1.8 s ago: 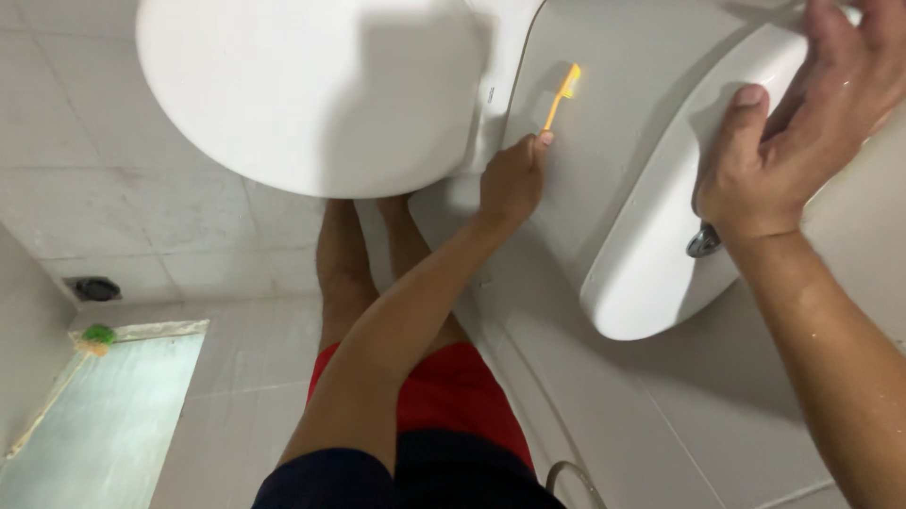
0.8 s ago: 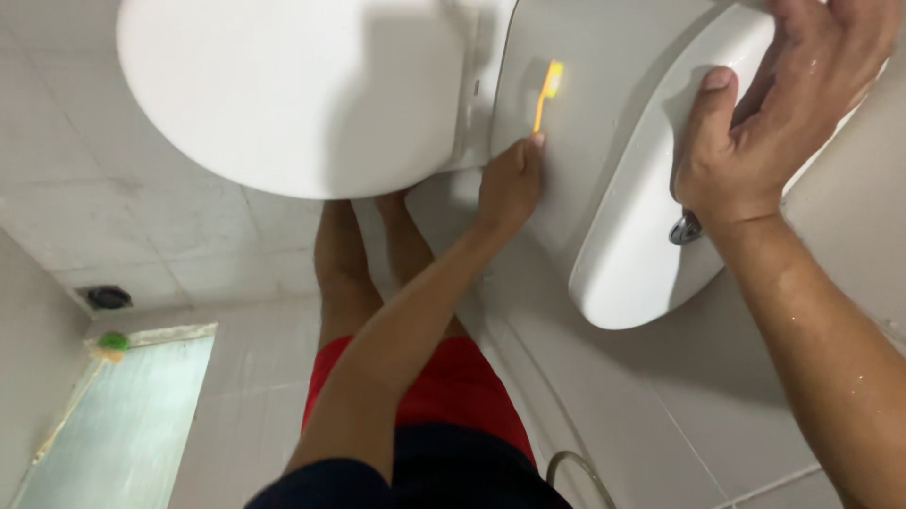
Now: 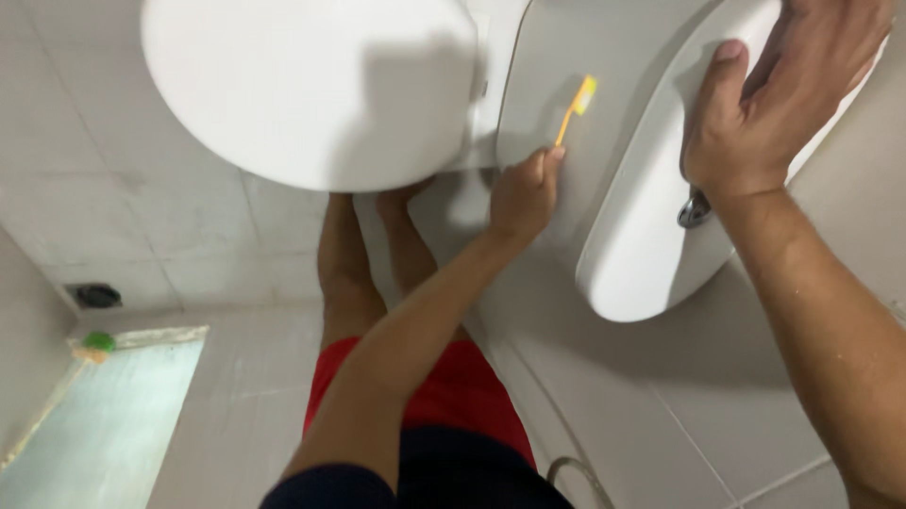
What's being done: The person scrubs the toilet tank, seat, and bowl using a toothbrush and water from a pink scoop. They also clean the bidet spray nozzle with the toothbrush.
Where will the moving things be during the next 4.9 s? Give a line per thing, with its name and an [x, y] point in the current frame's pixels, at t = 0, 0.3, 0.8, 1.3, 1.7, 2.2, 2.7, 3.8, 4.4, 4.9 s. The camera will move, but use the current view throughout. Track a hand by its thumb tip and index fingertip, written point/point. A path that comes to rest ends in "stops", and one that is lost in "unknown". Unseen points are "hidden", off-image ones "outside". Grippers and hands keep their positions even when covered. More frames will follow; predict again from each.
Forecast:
yellow toothbrush: [571, 112] [543, 97] [521, 82] [575, 146] [570, 134] [588, 150] [514, 131] [554, 139] [562, 144] [544, 118]
left hand: [566, 147]/[566, 162] [539, 129]/[535, 153] [512, 119]/[511, 137] [555, 181]/[554, 196] [558, 169]/[555, 195] [570, 178]/[564, 193] [517, 153]/[512, 160] [543, 184]/[542, 197] [560, 186]/[557, 205] [534, 160]/[533, 177]
right hand: [725, 41]/outside [731, 63]/outside [721, 61]/outside [727, 58]/outside [721, 53]/outside [724, 40]/outside [728, 50]/outside [713, 59]/[755, 3] [731, 63]/[786, 3] [724, 58]/[773, 3]

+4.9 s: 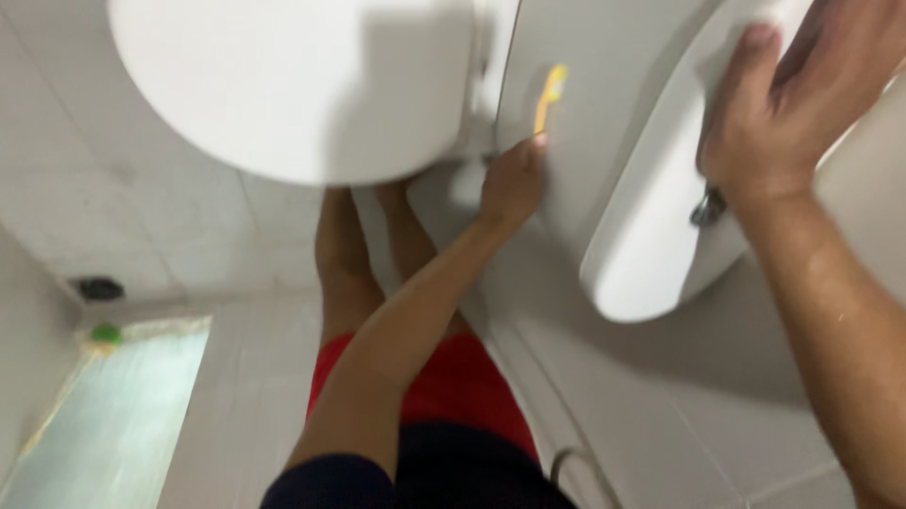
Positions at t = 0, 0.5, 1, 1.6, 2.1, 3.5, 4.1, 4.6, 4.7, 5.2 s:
yellow toothbrush: [546, 99] [566, 142] [344, 255] [267, 502] [447, 453] [693, 265] [722, 256] [718, 268] [713, 275] [711, 275]
left hand: [536, 146]/[535, 163] [552, 187]/[547, 209] [332, 306]/[358, 306] outside outside outside/[307, 500] outside/[346, 501] outside/[413, 494] outside/[493, 496] [574, 311]/[632, 269]
right hand: [751, 39]/outside [754, 31]/outside [677, 143]/[725, 87] outside [436, 481]/[457, 449] [693, 305]/[692, 291] [685, 308]/[688, 283] [693, 310]/[703, 285] [687, 313]/[700, 288] [683, 317]/[709, 294]

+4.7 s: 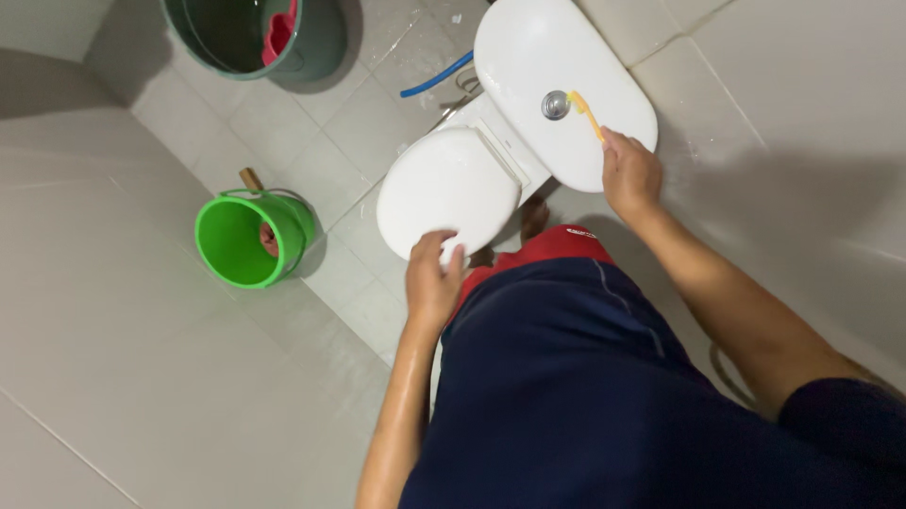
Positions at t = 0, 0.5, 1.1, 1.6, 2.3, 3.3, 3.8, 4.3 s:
yellow toothbrush: [589, 116] [587, 117] [544, 103] [594, 54] [514, 71] [583, 39] [563, 77] [504, 105]
left hand: [463, 247]/[456, 233] [542, 187]/[559, 149] [536, 190]/[559, 151] [549, 194]/[548, 142] [530, 186]/[546, 142] [529, 186]/[547, 140] [536, 194]/[545, 144] [533, 202]/[515, 161]
right hand: [603, 142]/[599, 126] [607, 145]/[602, 124] [587, 116]/[577, 100] [600, 95]/[596, 80] [562, 70]/[553, 56] [594, 81]/[588, 63] [577, 115]/[569, 105] [541, 117]/[525, 105]

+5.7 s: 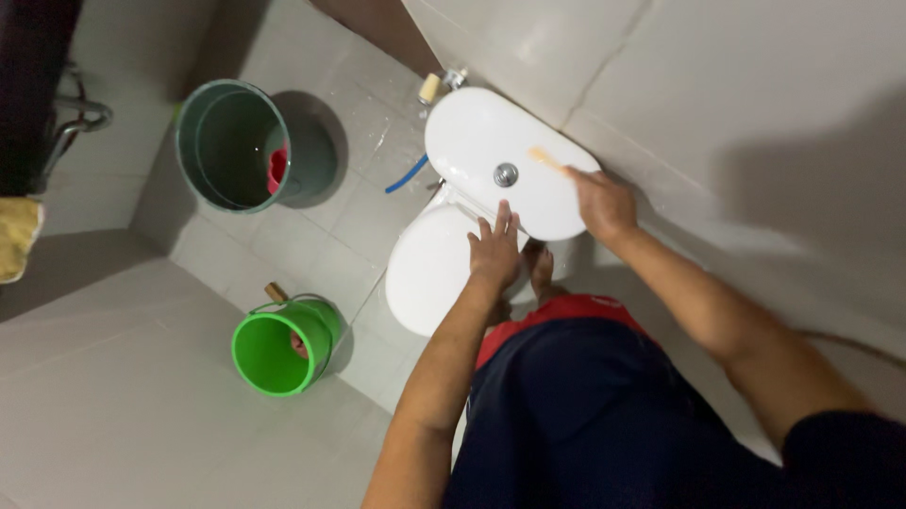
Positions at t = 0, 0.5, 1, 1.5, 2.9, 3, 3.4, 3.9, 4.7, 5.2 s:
yellow toothbrush: [549, 161] [547, 164] [579, 180] [526, 200] [511, 194] [515, 218] [505, 295] [499, 328] [500, 336] [462, 378]
left hand: [518, 253]/[511, 212] [515, 254]/[510, 214] [513, 261]/[509, 214] [508, 281]/[497, 236] [457, 353]/[430, 327] [448, 359]/[423, 335] [405, 409]/[385, 391] [369, 459]/[351, 449] [396, 411]/[379, 394] [383, 409]/[367, 389]
right hand: [583, 179]/[572, 168] [576, 190]/[562, 176] [599, 210]/[587, 195] [561, 222]/[543, 208] [538, 217]/[527, 203] [539, 238]/[533, 225] [524, 318]/[522, 305] [516, 353]/[517, 338] [517, 358]/[515, 346] [477, 398]/[477, 385]

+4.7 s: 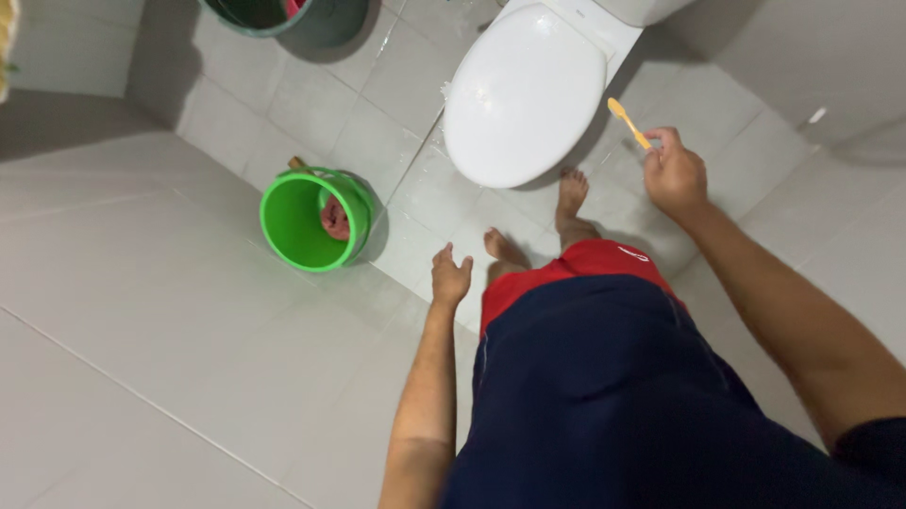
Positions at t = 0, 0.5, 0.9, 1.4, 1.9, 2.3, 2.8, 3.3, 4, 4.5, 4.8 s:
yellow toothbrush: [630, 124] [573, 188] [572, 133] [540, 86] [518, 54] [516, 6] [510, 24] [495, 34] [494, 56] [524, 52] [541, 54]
left hand: [470, 259]/[448, 245] [453, 259]/[432, 239] [502, 216]/[477, 193] [511, 152]/[483, 128] [513, 151]/[482, 126] [514, 148]/[482, 123] [524, 110]/[487, 74] [524, 107]/[486, 72] [521, 112]/[487, 89] stops
right hand: [652, 151]/[650, 135] [594, 208]/[591, 196] [592, 152]/[589, 141] [558, 105]/[554, 99] [546, 63]/[544, 58] [534, 17]/[533, 14] [527, 32]/[527, 28] [513, 37]/[513, 35] [516, 68]/[515, 61] [546, 60]/[549, 58] [564, 63]/[564, 57]

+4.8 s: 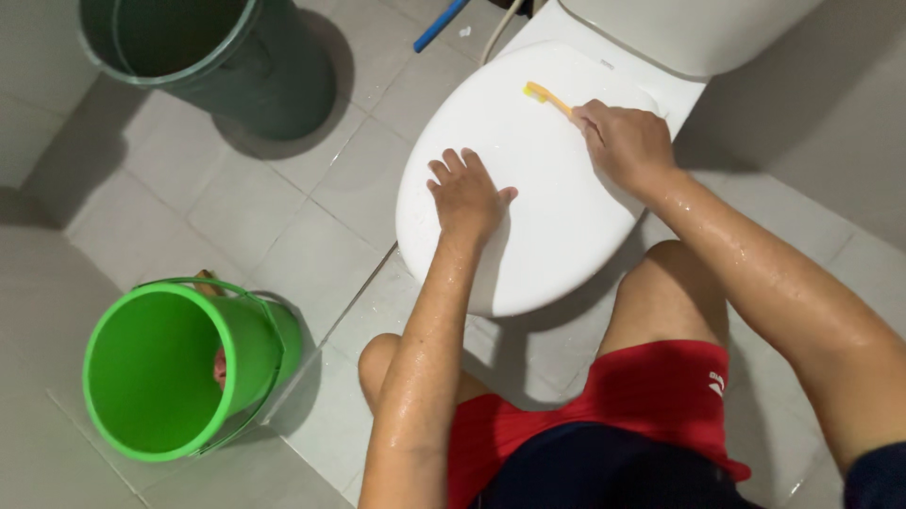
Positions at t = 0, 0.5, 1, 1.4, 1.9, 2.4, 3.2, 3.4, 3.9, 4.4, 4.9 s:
yellow toothbrush: [552, 99] [581, 105] [616, 93] [624, 130] [635, 152] [668, 158] [631, 178] [652, 172] [620, 185] [584, 168] [555, 129]
left hand: [513, 194]/[463, 155] [509, 191]/[482, 157] [540, 190]/[510, 152] [547, 194]/[540, 140] [541, 193]/[555, 139] [538, 194]/[555, 137] [538, 195]/[534, 144] [542, 197]/[533, 147] [544, 206]/[518, 159] [549, 205]/[512, 157] [541, 201]/[503, 160]
right hand: [592, 110]/[590, 106] [616, 123]/[609, 117] [641, 130]/[632, 122] [662, 156]/[652, 147] [673, 175]/[666, 165] [696, 192]/[690, 178] [671, 204]/[659, 191] [674, 218]/[666, 208] [652, 224]/[641, 210] [629, 185]/[618, 176] [599, 143]/[590, 133]

